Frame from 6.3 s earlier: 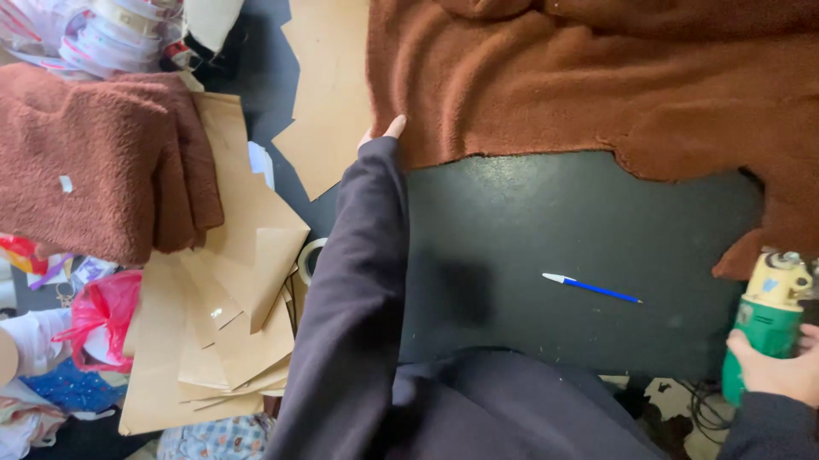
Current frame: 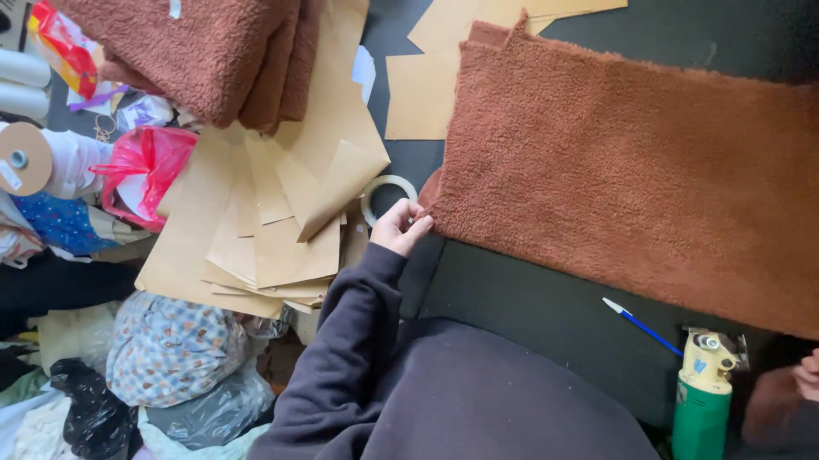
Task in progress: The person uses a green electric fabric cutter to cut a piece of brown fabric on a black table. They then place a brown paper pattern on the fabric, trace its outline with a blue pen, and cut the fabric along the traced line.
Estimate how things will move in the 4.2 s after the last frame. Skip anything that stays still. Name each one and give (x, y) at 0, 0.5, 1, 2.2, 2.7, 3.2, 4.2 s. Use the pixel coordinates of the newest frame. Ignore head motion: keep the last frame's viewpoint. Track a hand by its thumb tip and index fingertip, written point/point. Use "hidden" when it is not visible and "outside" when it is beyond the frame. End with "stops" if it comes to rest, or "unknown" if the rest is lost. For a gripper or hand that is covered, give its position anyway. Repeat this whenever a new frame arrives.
long piece of brown fleece fabric: (640, 179) (624, 178) (636, 166) (413, 207) stops
blue pen with white cap: (642, 327) (642, 327) (642, 327) (558, 294) (459, 289) (450, 286) hidden
stack of brown paper patterns: (288, 217) (288, 217) (288, 217) (288, 217) (288, 217) (262, 201) (219, 217)
left hand: (431, 219)/(422, 217) (423, 226)/(413, 219) (477, 46)/(459, 42) (397, 317)/(389, 316) (276, 265)/(270, 264) (236, 224)/(223, 218) (146, 284)/(124, 274)

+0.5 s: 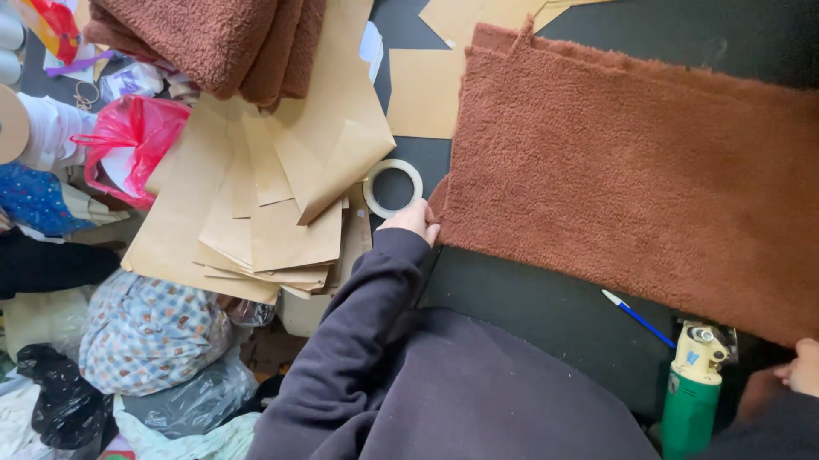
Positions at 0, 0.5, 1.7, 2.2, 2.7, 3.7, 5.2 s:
long piece of brown fleece fabric: (646, 179) (653, 169) (435, 195) stops
blue pen with white cap: (639, 319) (639, 319) (569, 293) (479, 280) (471, 276) hidden hidden
stack of brown paper patterns: (288, 198) (288, 198) (288, 198) (288, 198) (278, 182) (246, 190) (264, 189)
left hand: (439, 217)/(429, 210) (503, 41)/(485, 35) (414, 306)/(406, 304) (288, 248)/(281, 247) (251, 204)/(238, 196) (161, 256)/(139, 244) (237, 262)/(240, 240)

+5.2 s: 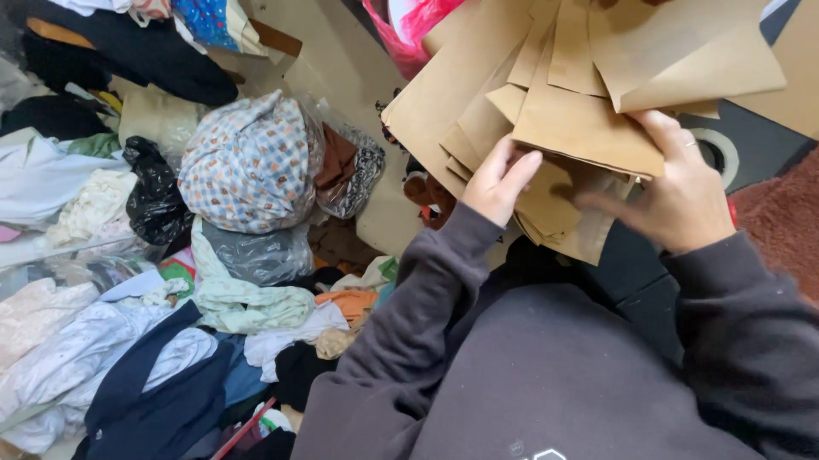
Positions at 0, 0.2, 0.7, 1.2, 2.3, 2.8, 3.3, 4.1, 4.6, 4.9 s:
blue pen with white cap: hidden (706, 129) (713, 113) (719, 97) (769, 236) outside outside outside outside outside
brown paper sleeve pattern: hidden hidden hidden (531, 194) (742, 336) outside outside outside outside outside
stack of brown paper patterns: (595, 96) (641, 72) (582, 109) (637, 55) (553, 101) stops
left hand: (530, 163)/(527, 139) (504, 209)/(469, 165) (509, 200)/(498, 174) (509, 220)/(500, 204) (703, 449)/(662, 424) outside outside outside outside outside
right hand: (594, 184)/(624, 118) (670, 130)/(688, 110) (578, 241)/(590, 165) (687, 110)/(696, 106) (745, 229)/(722, 203) outside outside outside outside outside

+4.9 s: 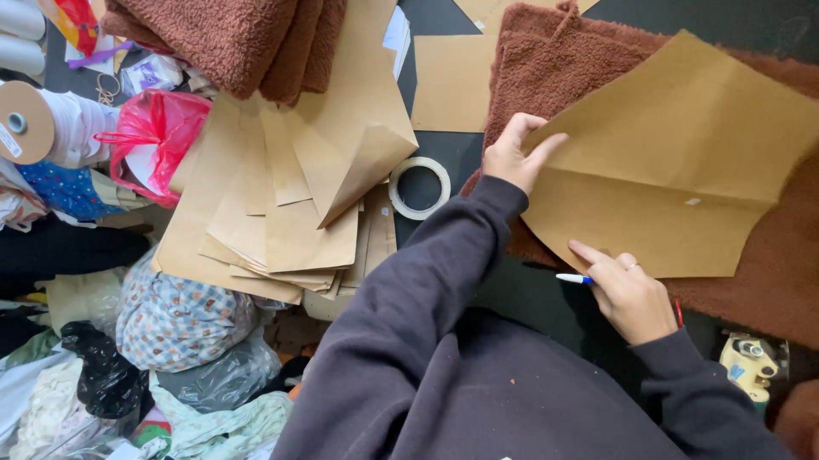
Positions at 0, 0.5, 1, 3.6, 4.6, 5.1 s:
blue pen with white cap: (589, 281) (789, 229) (746, 273) (766, 241) (738, 260) (735, 270)
brown paper sleeve pattern: (659, 172) (649, 170) (652, 165) (638, 150) (624, 167) (627, 168)
left hand: (564, 142)/(549, 131) (553, 122)/(536, 99) (563, 134)/(581, 109) (531, 123)/(514, 121) (560, 172)/(569, 139) (615, 210)/(611, 161)
right hand: (596, 277)/(578, 245) (742, 234)/(750, 233) (746, 220)/(752, 217) (753, 184)/(753, 189) (732, 190)/(729, 181) (735, 199)/(730, 192)

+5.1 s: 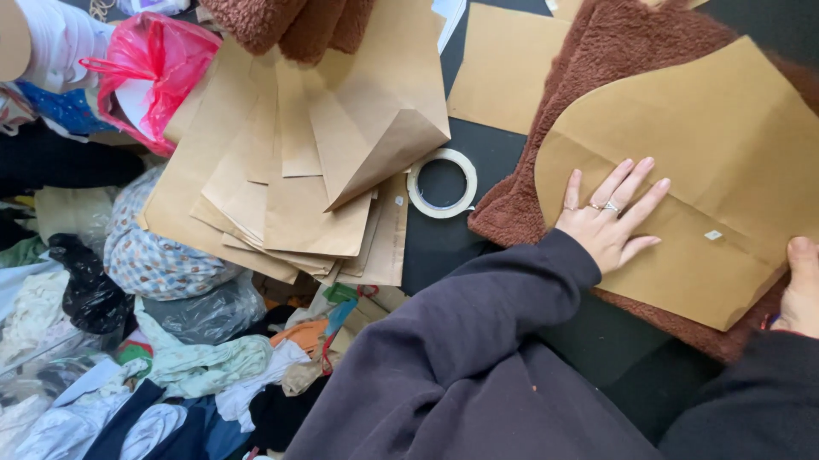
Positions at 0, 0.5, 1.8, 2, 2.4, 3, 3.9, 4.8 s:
blue pen with white cap: (772, 319) hidden (605, 175) (579, 226) (578, 155) (669, 84) (736, 70) outside
left hand: (657, 237)/(667, 181) (667, 248)/(683, 196) (654, 284)/(654, 253) (656, 263)/(680, 219) (648, 277)/(646, 267) (639, 283)/(655, 233) (684, 176)/(679, 114) (743, 145)/(759, 64)

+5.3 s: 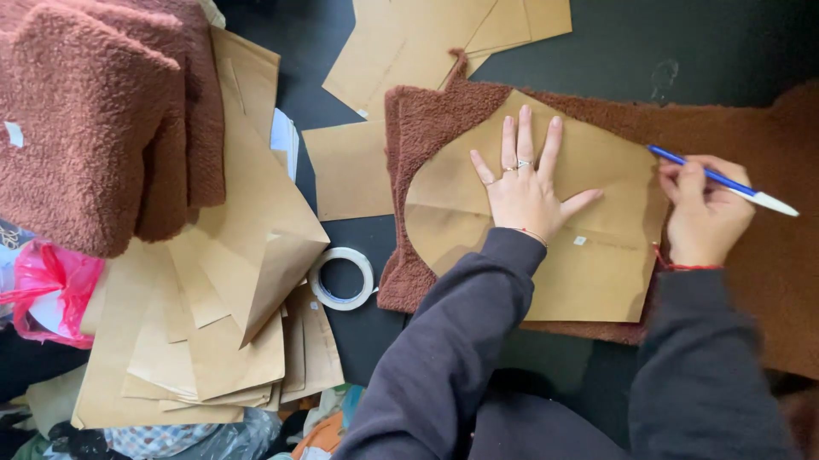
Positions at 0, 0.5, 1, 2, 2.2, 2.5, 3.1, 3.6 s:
blue pen with white cap: (722, 180) (705, 221) (635, 319) (644, 373) (735, 359) (597, 303) (553, 305) (690, 295)
left hand: (598, 196)/(555, 117) (634, 241)/(652, 189) (604, 293)/(650, 183) (605, 301)/(651, 191) (594, 295)/(626, 213) (504, 296)/(491, 254) (497, 308)/(493, 263) (490, 310)/(496, 259)
right hand: (689, 165)/(691, 162) (700, 203)/(706, 194) (634, 298)/(640, 293) (640, 347)/(641, 339) (700, 339)/(694, 326) (566, 312)/(560, 297) (527, 324)/(520, 310) (660, 302)/(661, 300)

